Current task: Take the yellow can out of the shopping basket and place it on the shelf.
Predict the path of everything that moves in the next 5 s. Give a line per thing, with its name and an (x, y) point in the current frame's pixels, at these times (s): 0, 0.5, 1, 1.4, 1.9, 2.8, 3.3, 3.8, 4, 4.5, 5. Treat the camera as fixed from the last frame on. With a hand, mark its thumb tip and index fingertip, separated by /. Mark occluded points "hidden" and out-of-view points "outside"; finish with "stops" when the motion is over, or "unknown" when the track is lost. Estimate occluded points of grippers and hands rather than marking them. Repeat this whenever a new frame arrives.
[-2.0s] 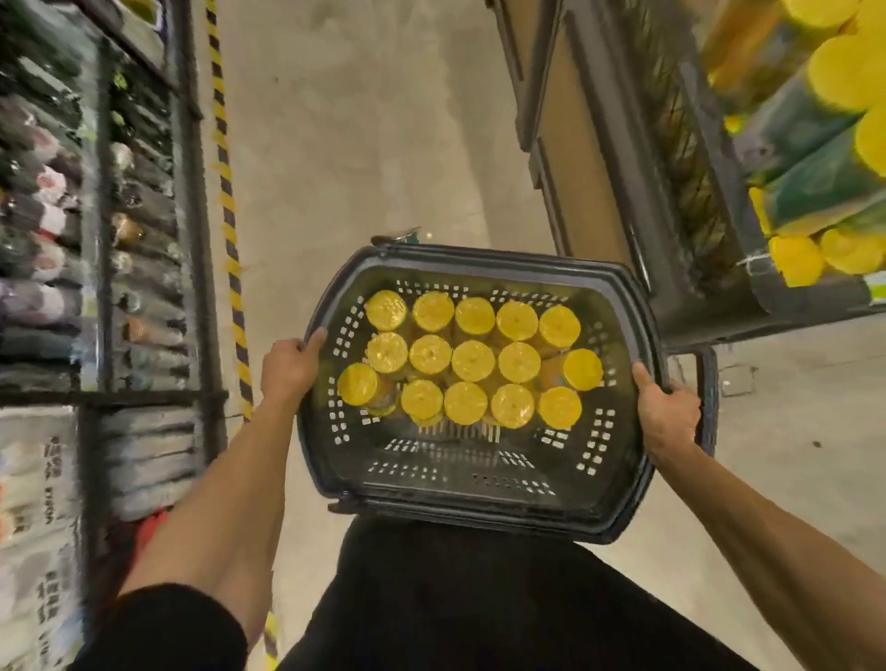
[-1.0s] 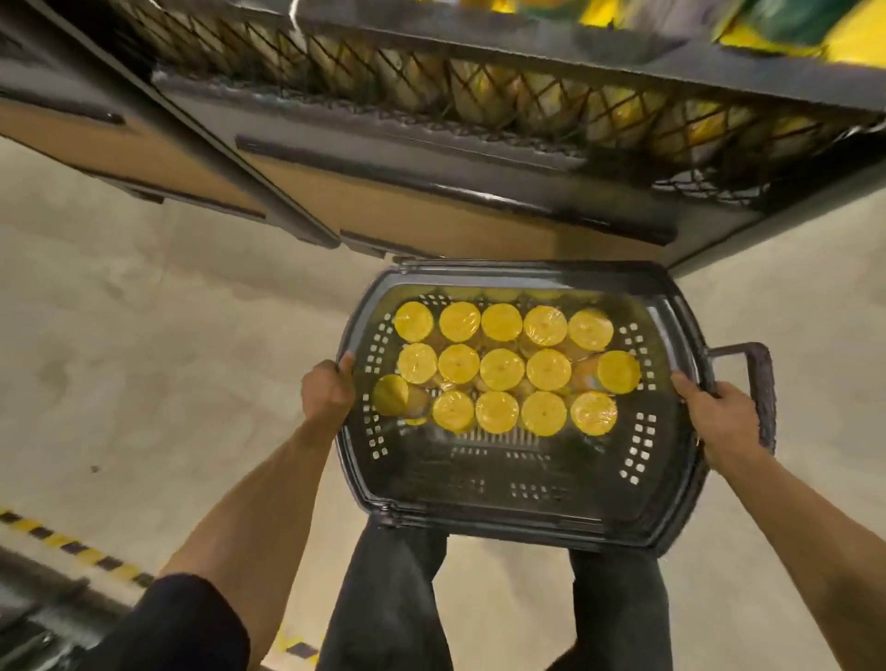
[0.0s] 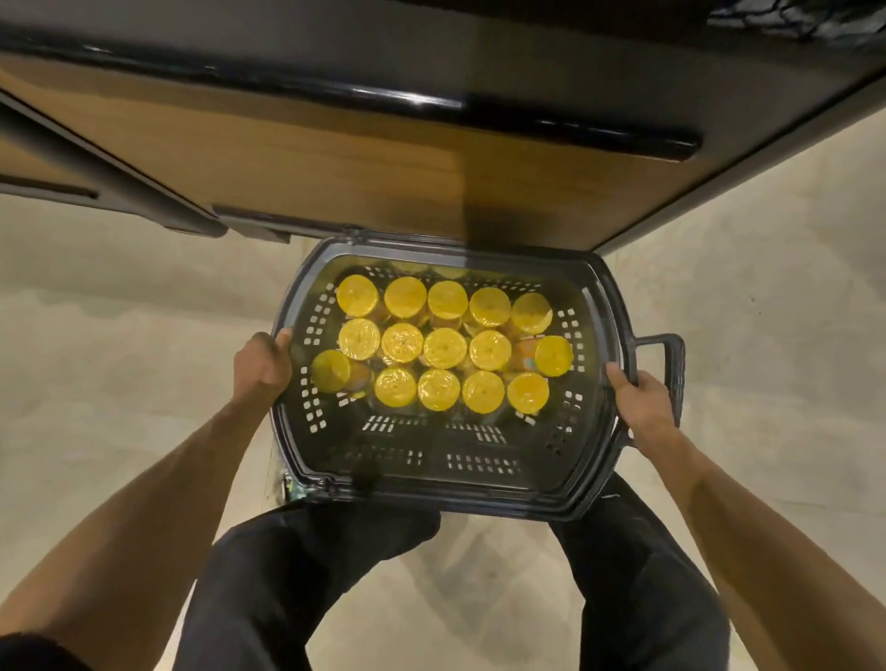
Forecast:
yellow-lidded can: (483, 392) (483, 392) (483, 392) (483, 392) (483, 392) (480, 397) (464, 453) hidden hidden hidden hidden
yellow-lidded can: (527, 393) (527, 393) (527, 393) (527, 393) (527, 393) (531, 436) (681, 598) hidden hidden hidden hidden
left hand: (286, 326)/(276, 356) (294, 364)/(287, 345) (399, 410)/(393, 373) (461, 447)/(442, 409) (483, 415)/(468, 380) (487, 419)/(463, 375) (494, 480)/(440, 419) unknown
right hand: (610, 361)/(607, 380) (608, 407)/(622, 394) (596, 424)/(604, 378) (563, 437)/(569, 385) (523, 412)/(530, 371) (517, 423)/(523, 372) (564, 472)/(584, 397) unknown

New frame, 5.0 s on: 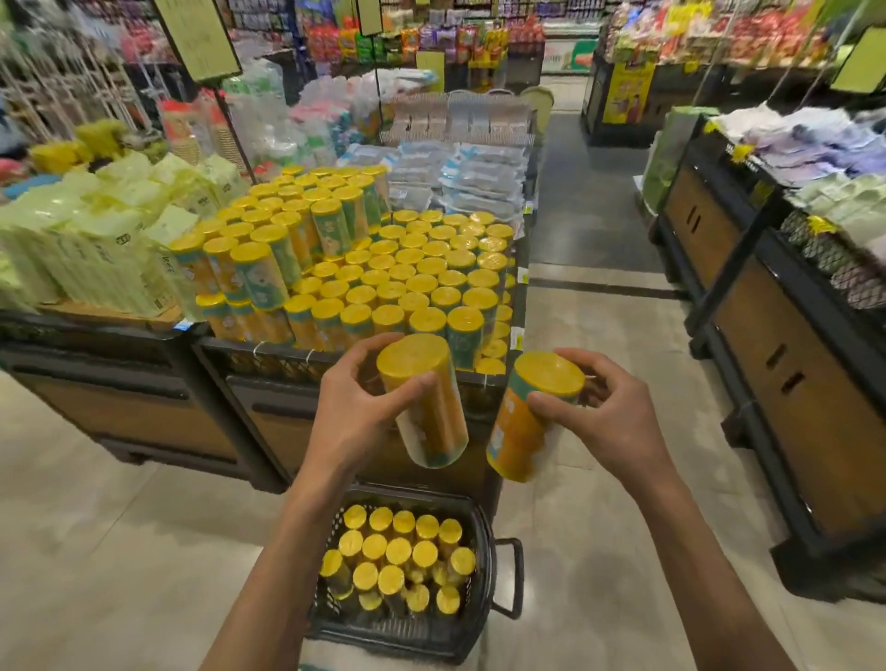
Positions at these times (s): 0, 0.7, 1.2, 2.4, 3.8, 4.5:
yellow-lidded can: (424, 398) (583, 307) (559, 245) (403, 216) (308, 246) (310, 249)
yellow-lidded can: (533, 414) (657, 312) (615, 232) (408, 199) (320, 233) (323, 234)
left hand: (431, 380)/(405, 335) (604, 284)/(545, 262) (572, 227)/(526, 218) (414, 188)/(363, 208) (323, 236)/(281, 233) (343, 224)/(325, 231)
right hand: (529, 402)/(552, 351) (657, 297)/(655, 261) (614, 225)/(603, 199) (407, 190)/(380, 179) (325, 230)/(299, 216) (357, 208)/(330, 194)

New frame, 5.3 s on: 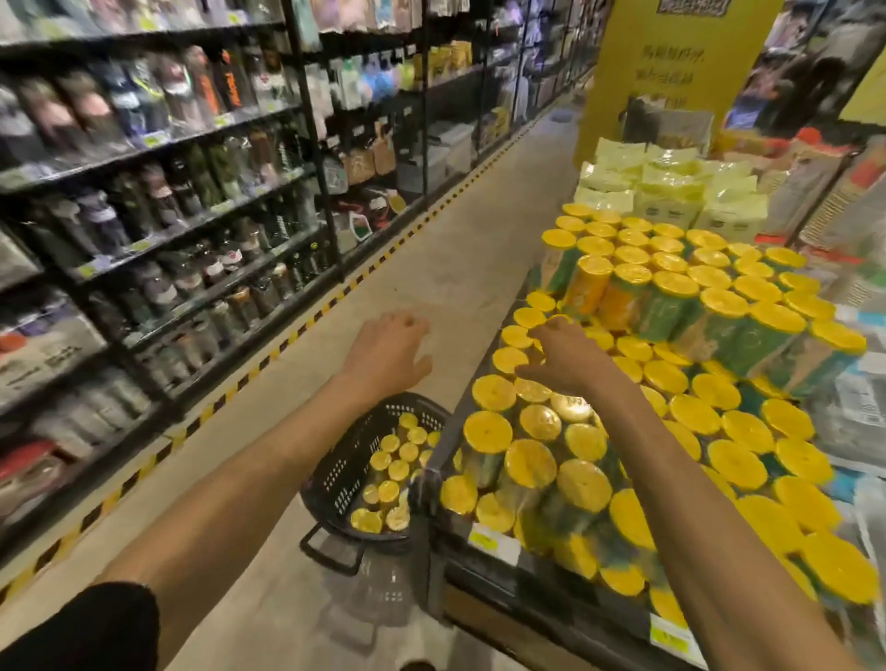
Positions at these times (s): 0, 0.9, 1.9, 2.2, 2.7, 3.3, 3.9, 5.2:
yellow-lidded can: hidden hidden (359, 412) (359, 412) (359, 412) (369, 444) (368, 448) (306, 236)
yellow-lidded can: hidden hidden (352, 438) (352, 438) (352, 438) (359, 471) (358, 479) (279, 247)
left hand: (434, 355)/(426, 328) (258, 366)/(268, 349) (335, 357)/(345, 358) (338, 372)/(347, 372) (361, 425)/(371, 424) (368, 463)/(386, 455) (367, 468)/(388, 457) (333, 281)/(365, 271)
right hand: (513, 372)/(529, 337) (337, 370)/(366, 352) (350, 412)/(373, 425) (343, 430)/(357, 445) (349, 484)/(360, 496) (359, 507)/(377, 525) (359, 516)/(381, 528) (320, 320)/(351, 326)

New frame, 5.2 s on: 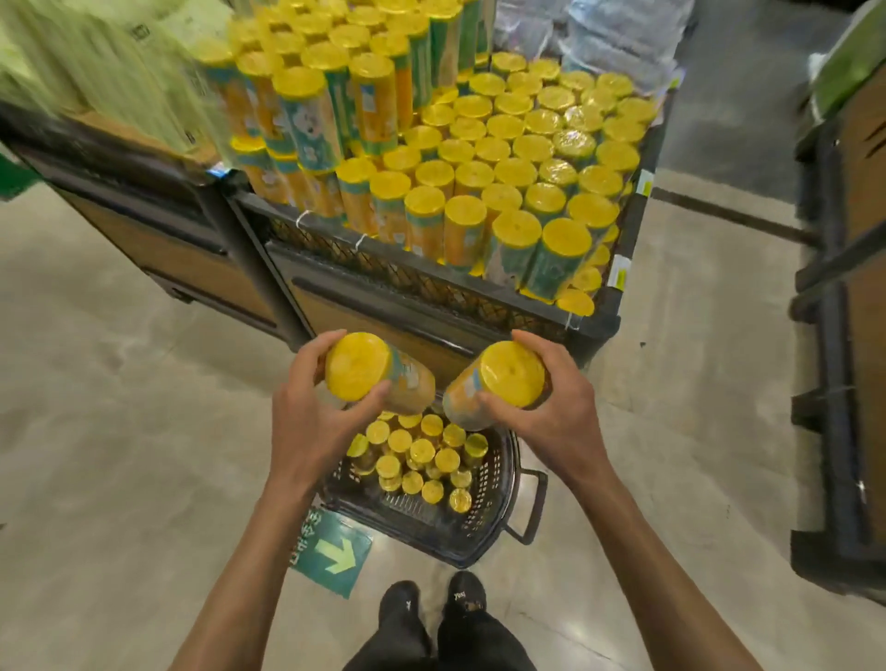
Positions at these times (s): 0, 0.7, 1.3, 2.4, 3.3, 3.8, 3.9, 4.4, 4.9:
yellow-lidded can: (377, 374) (521, 329) (671, 221) (422, 111) (351, 111) (341, 115) stops
yellow-lidded can: (497, 383) (719, 364) outside (574, 82) (441, 85) (420, 100) (415, 104) (403, 118) (408, 121)
left hand: (388, 385)/(350, 335) (528, 322)/(486, 258) (693, 210)/(608, 166) (436, 83)/(379, 73) (376, 90)/(324, 82) (344, 85)/(312, 88) (336, 84)/(305, 88) (344, 129)/(317, 126) (397, 190)/(363, 182)
right hand: (479, 399)/(513, 333) (648, 358)/(713, 275) (796, 233)/(801, 148) (548, 107)/(516, 46) (427, 99)/(397, 41) (407, 113)/(380, 52) (402, 115)/(377, 56) (393, 123)/(378, 80) (421, 128)/(401, 82)

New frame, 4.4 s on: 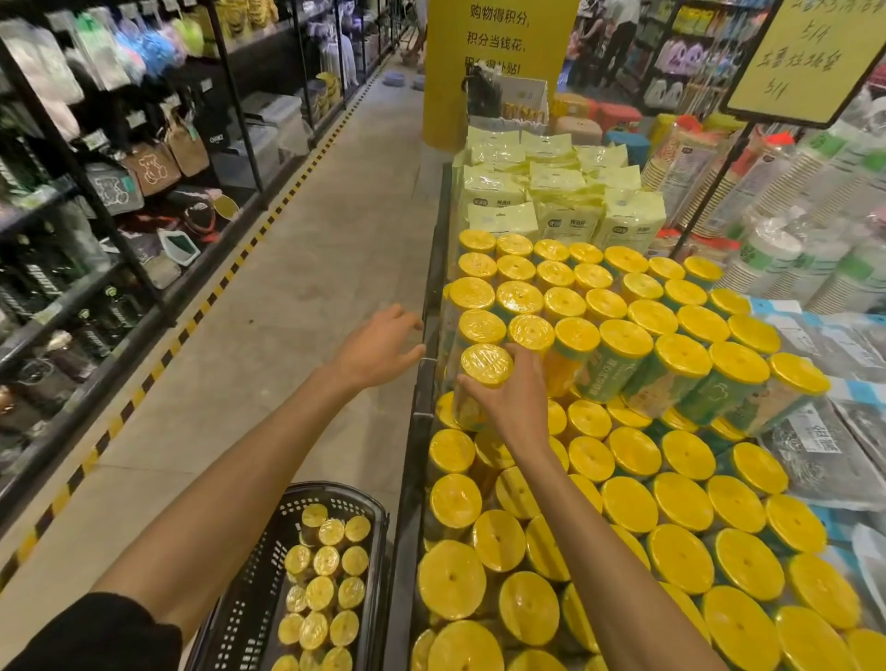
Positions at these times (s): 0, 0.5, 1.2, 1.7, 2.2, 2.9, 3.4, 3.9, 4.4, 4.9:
left hand: (424, 343)/(421, 324) (376, 414)/(376, 383) (324, 544)/(339, 497) outside/(222, 631) outside/(180, 644) (177, 559)/(197, 541) (248, 554)/(266, 543) (282, 570)/(300, 549) (286, 578)/(310, 550) (268, 573)/(289, 539)
right hand: (458, 377)/(505, 343) (476, 404)/(519, 361) (473, 619)/(505, 572) outside outside outside (267, 647)/(288, 646) (294, 629)/(323, 629) (295, 631)/(322, 628) (273, 630)/(310, 630)

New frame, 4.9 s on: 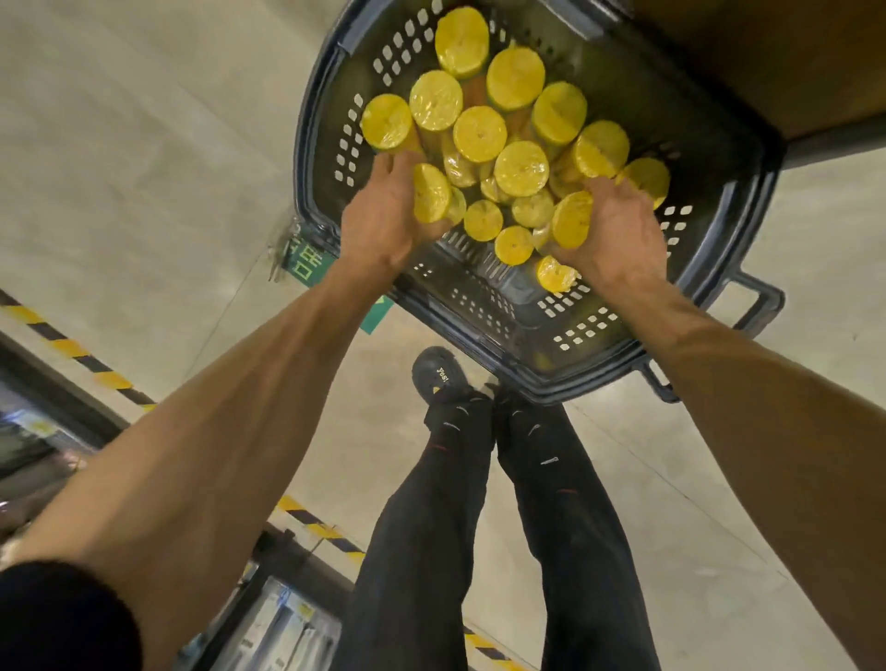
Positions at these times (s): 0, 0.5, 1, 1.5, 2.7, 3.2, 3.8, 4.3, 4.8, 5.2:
yellow-lidded can: (429, 195) (363, 131) hidden hidden hidden hidden hidden hidden hidden hidden
yellow-lidded can: (573, 223) (785, 218) hidden hidden hidden hidden hidden hidden hidden hidden
right hand: (548, 249)/(591, 191) (704, 340)/outside unknown

